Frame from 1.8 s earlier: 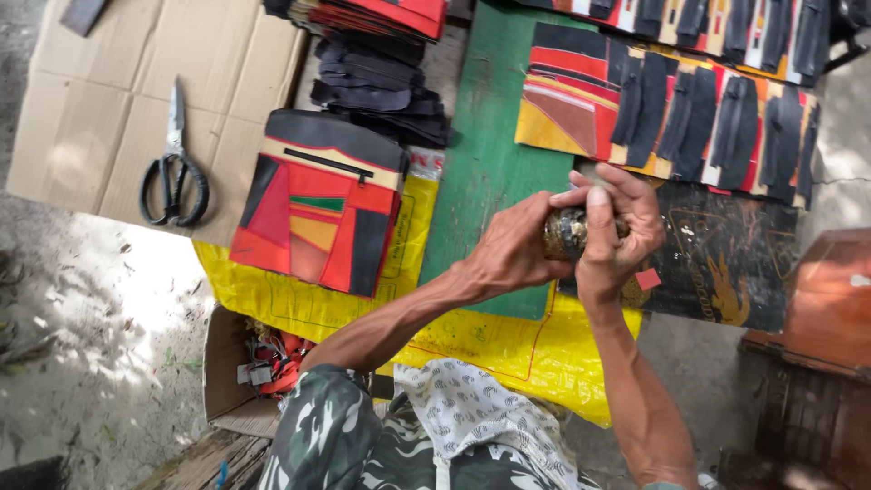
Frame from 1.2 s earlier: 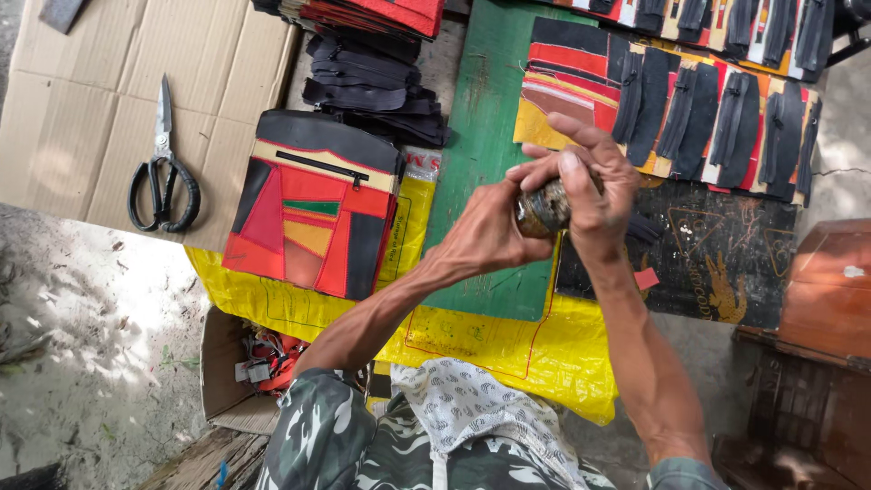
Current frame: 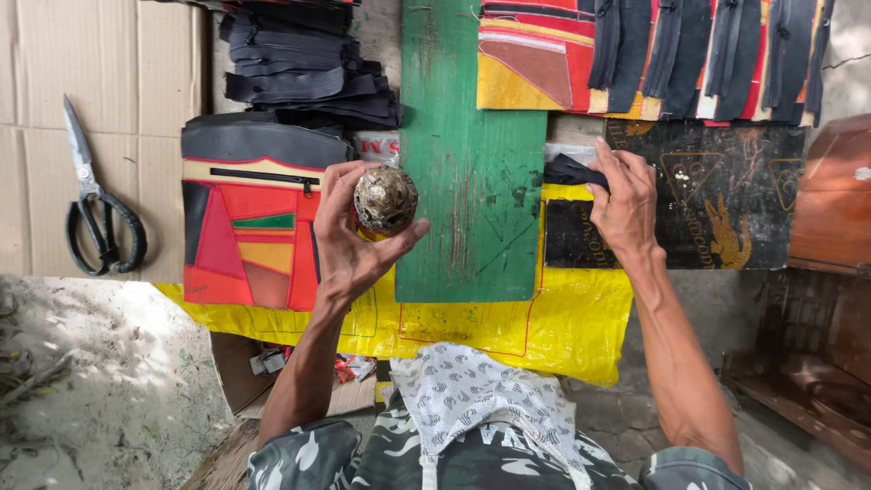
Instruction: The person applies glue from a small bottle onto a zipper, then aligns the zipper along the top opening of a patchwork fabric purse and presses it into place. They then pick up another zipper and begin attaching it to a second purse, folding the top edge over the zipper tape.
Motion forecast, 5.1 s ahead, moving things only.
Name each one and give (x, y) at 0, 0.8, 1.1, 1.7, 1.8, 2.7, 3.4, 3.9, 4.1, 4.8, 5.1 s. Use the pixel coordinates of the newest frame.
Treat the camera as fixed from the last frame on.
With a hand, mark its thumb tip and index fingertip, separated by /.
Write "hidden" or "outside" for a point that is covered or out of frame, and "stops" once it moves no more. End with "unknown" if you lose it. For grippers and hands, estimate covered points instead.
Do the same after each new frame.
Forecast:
small glue bottle with crusted top: (385, 201) (376, 170) (417, 133) (468, 141) (452, 133) outside outside outside outside stops
black zipper: (603, 44) (603, 44) (603, 44) (603, 44) (603, 44) (603, 44) (603, 44) (603, 44) (603, 44) (603, 44) outside
small bunch of black zippers: (577, 173) (339, 17) hidden hidden hidden hidden hidden hidden hidden hidden hidden
left hand: (424, 225)/(383, 171) (408, 171)/(349, 124) (453, 126)/(401, 66) (483, 132)/(441, 34) (465, 135)/(413, 30) outside outside outside outside outside outside
right hand: (594, 184)/(600, 141) (419, 60)/(422, 58) (460, 166)/(472, 67) (423, 166)/(441, 36) (406, 158)/(433, 22) (548, 137)/(544, 143) (575, 164)/(587, 177) (611, 145)/(614, 186) (629, 154)/(638, 158) outside outside

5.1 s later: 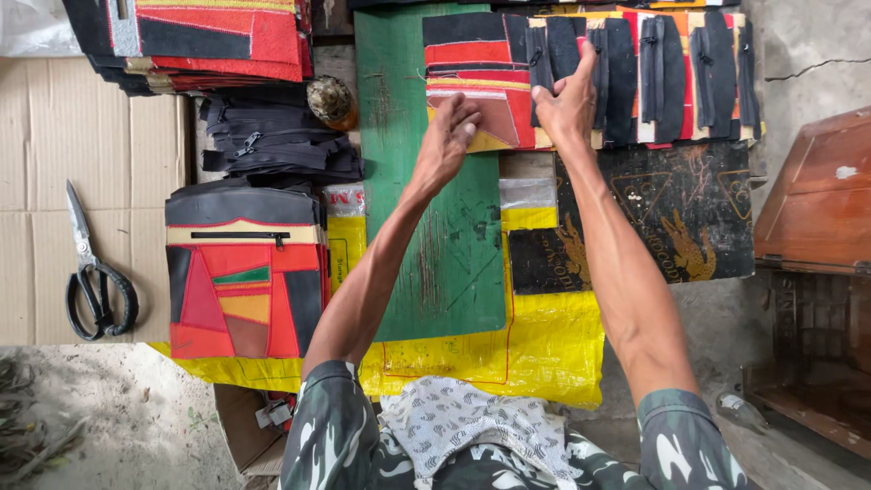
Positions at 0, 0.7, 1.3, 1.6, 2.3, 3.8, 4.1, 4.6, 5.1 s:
black zipper: (539, 68) (452, 187) (445, 217) (446, 219) (444, 236) (443, 233) (431, 234) (400, 241) (392, 243)
left hand: (470, 125)/(462, 88) (434, 193)/(449, 175) (406, 244)/(408, 223) (406, 242)/(410, 232) (412, 244)/(405, 236) (415, 234)/(408, 225) (411, 234)/(405, 226) (359, 235)/(346, 221) (340, 243)/(334, 226)
right hand: (536, 82)/(589, 29) (505, 186)/(515, 144) (453, 219)/(453, 196) (449, 220)/(447, 197) (452, 235)/(457, 199) (450, 234)/(452, 200) (428, 239)/(421, 208) (423, 243)/(418, 211) (418, 244)/(413, 214)

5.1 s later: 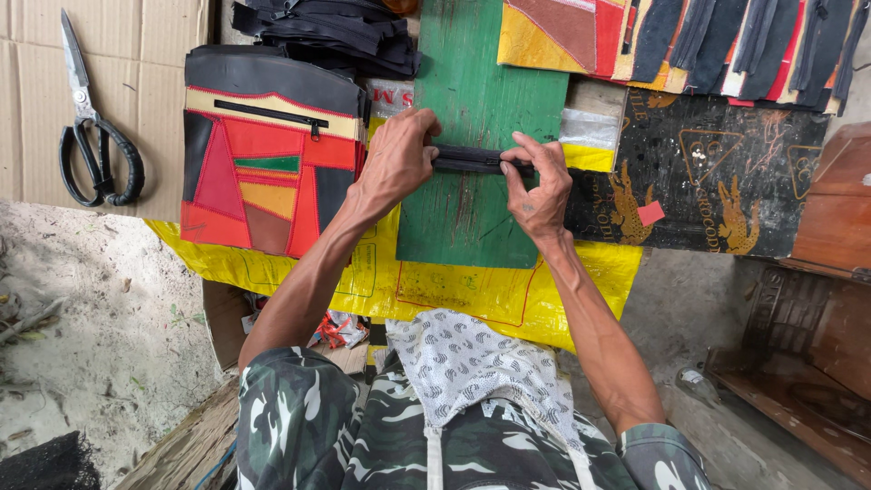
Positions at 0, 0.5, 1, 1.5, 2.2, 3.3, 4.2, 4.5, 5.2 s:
black zipper: (472, 161) (475, 161) (485, 163) (490, 163) (512, 168) (478, 179) stops
left hand: (432, 150)/(431, 133) (445, 141)/(449, 131) (475, 151)/(481, 136) (493, 133)/(490, 135) (516, 144)/(512, 144) (619, 208)/(611, 221) (683, 337)/(669, 347) (682, 340)/(658, 343) (711, 360)/(673, 351)
right hand: (506, 164)/(516, 133) (511, 167)/(517, 140) (518, 168)/(525, 140) (520, 171)/(528, 143) (561, 169)/(565, 151) (635, 219)/(688, 187) (727, 363)/(775, 354) (712, 354)/(773, 352) (726, 371)/(774, 380)

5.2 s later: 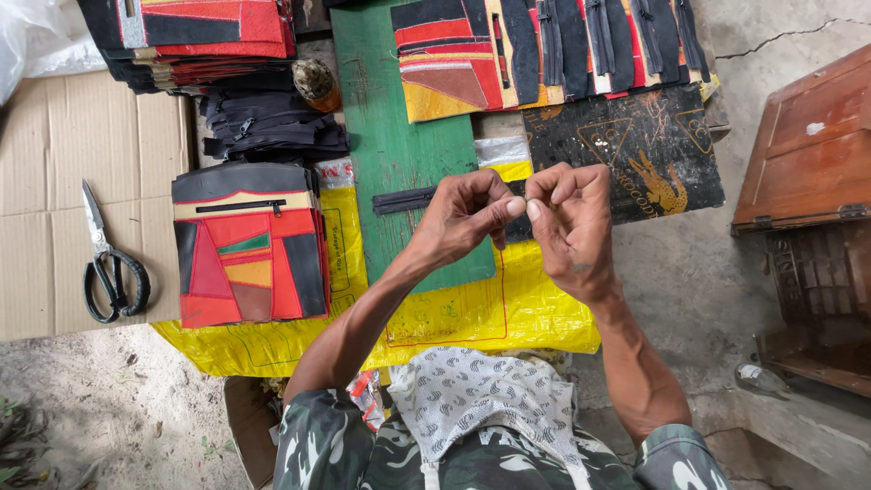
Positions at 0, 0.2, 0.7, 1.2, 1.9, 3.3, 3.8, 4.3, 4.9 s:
left hand: (522, 202)/(505, 215) (543, 223)/(530, 233) (580, 236)/(570, 243) (561, 217)/(546, 225) (492, 301)/(490, 307) (499, 226)/(496, 217) (588, 235)/(614, 188) (474, 107)/(457, 126) (444, 49)/(455, 28)
right hand: (531, 205)/(560, 192) (560, 227)/(590, 206) (606, 234)/(645, 215) (575, 223)/(618, 213) (519, 316)/(549, 288) (566, 241)/(572, 230) (626, 208)/(598, 188) (591, 100)/(599, 107) (507, 51)/outside

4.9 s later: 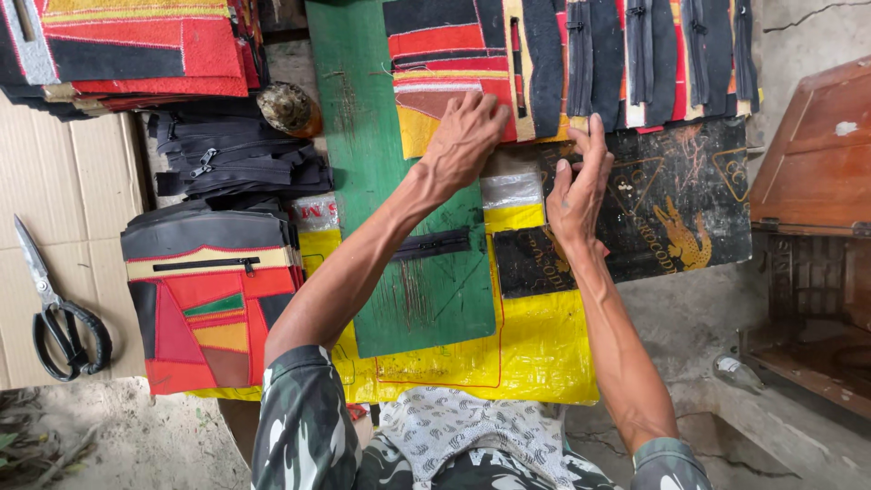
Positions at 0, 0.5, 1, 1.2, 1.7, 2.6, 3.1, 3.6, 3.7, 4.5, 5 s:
patchwork purse panel with zipper slot: (468, 73) (474, 72) (383, 159) (454, 291) (450, 333) (456, 335) (452, 327) (446, 303) (444, 280) (444, 275) (443, 272)
left hand: (482, 138)/(497, 114) (492, 137)/(513, 102) (271, 261)/(278, 226) (362, 308)/(364, 284) (383, 343)/(382, 329) (382, 334)/(384, 319) (380, 329)/(380, 311) (366, 303)/(362, 287) (363, 285)/(357, 271) (363, 262)/(358, 252) (360, 255)/(356, 246)
right hand: (566, 164)/(598, 117) (562, 177)/(593, 132) (589, 201)/(610, 173) (596, 263)/(568, 246) (494, 332)/(496, 314) (489, 302)/(487, 292) (483, 301)/(484, 287) (471, 274)/(475, 261) (469, 254)/(474, 237) (452, 221)/(469, 211) (451, 215)/(467, 206)

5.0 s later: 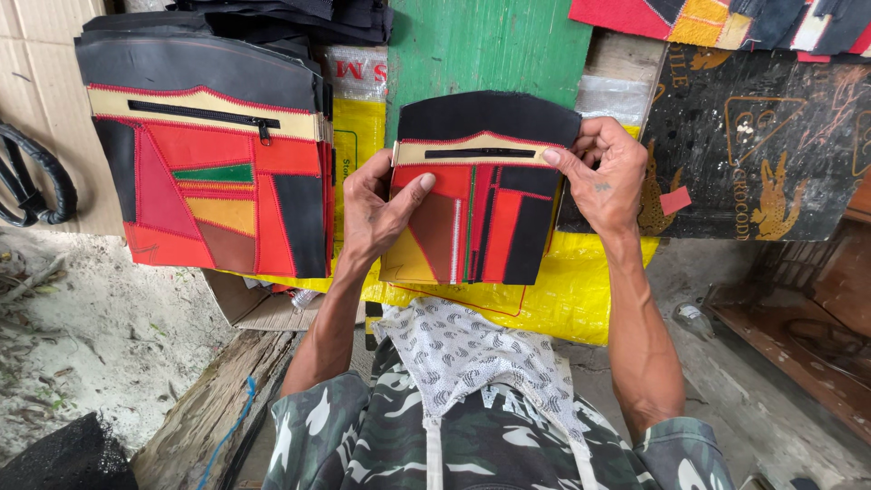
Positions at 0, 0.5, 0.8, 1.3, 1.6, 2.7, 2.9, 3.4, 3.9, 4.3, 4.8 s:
black zipper: (480, 154) (480, 154) (480, 154) (480, 154) (480, 154) (480, 154) (480, 154) (480, 154) (480, 137) (508, 129) (510, 127)
patchwork purse panel with zipper slot: (476, 189) (475, 187) (476, 186) (476, 184) (474, 187) (484, 174) (484, 172) (486, 170) (485, 162) (510, 151) (517, 144)
left hand: (430, 177)/(423, 163) (429, 176)/(422, 163) (431, 175)/(424, 163) (431, 173)/(424, 161) (427, 173)/(420, 168) (424, 142)/(418, 155) (425, 139)/(418, 154) (410, 132)/(420, 152) (404, 122)/(402, 113) (431, 117)/(437, 108) (439, 108)/(445, 95)
right hand: (545, 148)/(567, 141) (541, 145)/(566, 139) (542, 145)/(567, 140) (543, 143)/(570, 138) (539, 146)/(568, 137) (543, 141)/(563, 113) (533, 136)/(550, 105) (532, 136)/(541, 101) (533, 127)/(540, 96) (557, 113)/(568, 82) (567, 108)/(580, 77)

